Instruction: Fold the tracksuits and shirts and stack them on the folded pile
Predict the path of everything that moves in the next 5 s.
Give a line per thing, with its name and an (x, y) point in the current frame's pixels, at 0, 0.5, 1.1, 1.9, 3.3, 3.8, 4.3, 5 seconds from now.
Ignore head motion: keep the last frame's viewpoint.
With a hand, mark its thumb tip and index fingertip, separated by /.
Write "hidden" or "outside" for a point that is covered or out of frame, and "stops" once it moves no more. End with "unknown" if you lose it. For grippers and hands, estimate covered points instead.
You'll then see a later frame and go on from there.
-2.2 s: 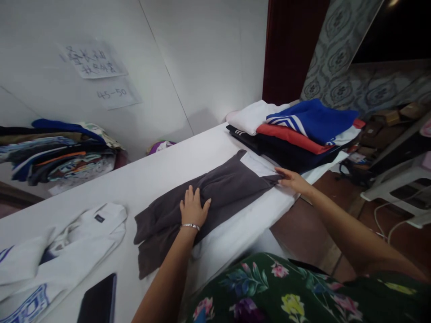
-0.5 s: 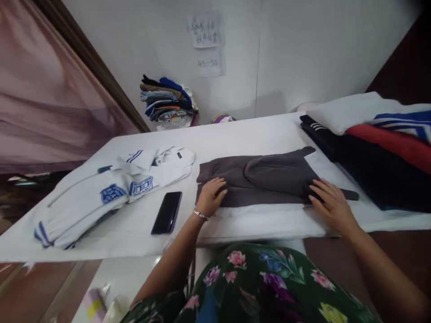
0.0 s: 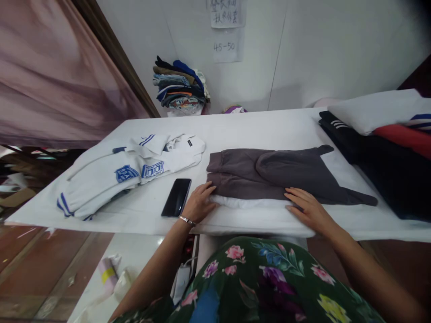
white and dark gray sweatshirt: (273, 178) (273, 180) (270, 180) (262, 181) (264, 182) (269, 181) stops
left hand: (215, 203)/(217, 188) (206, 197)/(211, 195) (198, 195)/(204, 193) (220, 153)/(221, 152) (223, 154)/(220, 153) (202, 161)/(200, 160) (207, 161)/(209, 170) (215, 161)/(218, 165)
right hand: (289, 206)/(284, 196) (292, 204)/(284, 199) (282, 206)/(274, 199) (255, 154)/(249, 149) (260, 149)/(261, 151) (255, 171)/(253, 162) stops

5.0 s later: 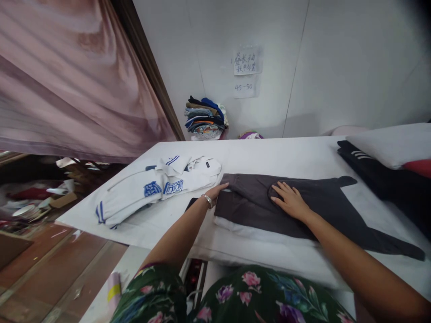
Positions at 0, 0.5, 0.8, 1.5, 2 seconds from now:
left hand: (231, 184)/(233, 187) (231, 183)/(232, 189) (227, 180)/(233, 187) (230, 175)/(237, 180) (252, 193)/(252, 183)

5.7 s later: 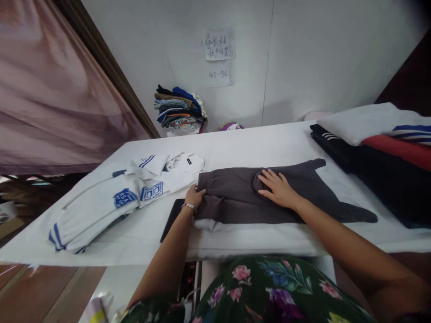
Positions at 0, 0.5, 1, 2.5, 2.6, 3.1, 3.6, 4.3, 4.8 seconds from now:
white and dark gray sweatshirt: (266, 197) (267, 191) (298, 188) (316, 186) (313, 186) (312, 187) (311, 188) (307, 189) (304, 190)
left hand: (205, 190)/(203, 187) (229, 160)/(225, 152) (320, 153)/(317, 145) (309, 203)/(304, 181) (311, 207)/(305, 184) (293, 221)/(285, 209) (297, 235)/(294, 239) (294, 164)/(287, 160) (280, 161)/(273, 157)

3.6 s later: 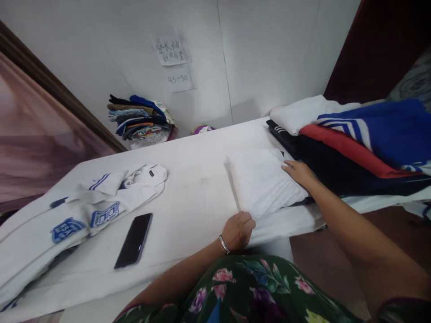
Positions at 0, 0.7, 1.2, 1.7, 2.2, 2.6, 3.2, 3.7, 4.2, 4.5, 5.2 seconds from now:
white and dark gray sweatshirt: (264, 181) (261, 183) (260, 184) (261, 182) (238, 178) (233, 176) (238, 179) (236, 180) (236, 181) (236, 177) (238, 180)
left hand: (252, 229)/(251, 233) (247, 162)/(244, 158) (237, 161)/(232, 157) (238, 171)/(237, 171) unknown
right hand: (283, 166)/(284, 162) (272, 179)/(271, 166) (282, 170)/(281, 164) (283, 166)/(284, 162) (258, 168)/(261, 165) (246, 183)/(246, 170) (239, 162)/(244, 155) (243, 161)/(246, 155) (263, 177)/(270, 169) (260, 173)/(270, 166) (265, 178)/(271, 170)

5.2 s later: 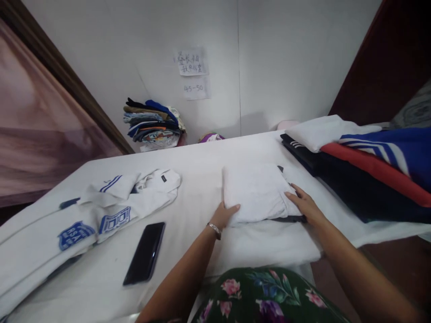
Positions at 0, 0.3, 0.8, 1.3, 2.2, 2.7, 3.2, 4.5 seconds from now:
white and dark gray sweatshirt: (258, 193) (256, 194) (254, 194) (253, 197) (255, 199) (255, 196) (255, 200) (310, 109)
left hand: (240, 204)/(233, 202) (240, 213)/(232, 211) (232, 204)/(222, 194) (249, 180)/(242, 172) (232, 182)/(225, 178) (233, 191)/(232, 194) (229, 188)/(233, 194) (285, 113)/(287, 114)
right hand: (287, 193)/(291, 185) (287, 200)/(292, 187) (267, 216)/(264, 197) (260, 202)/(257, 188) (272, 179)/(277, 172) (288, 190)/(290, 187) (289, 198)/(283, 184) (363, 92)/(365, 59)

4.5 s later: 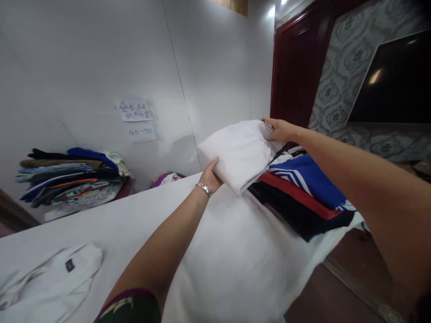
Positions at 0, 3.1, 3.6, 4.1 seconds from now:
left hand: (219, 159)/(223, 158) outside outside outside
right hand: (269, 139)/(262, 118) (217, 266)/(212, 258) (198, 307)/(181, 300) (196, 307)/(185, 298)

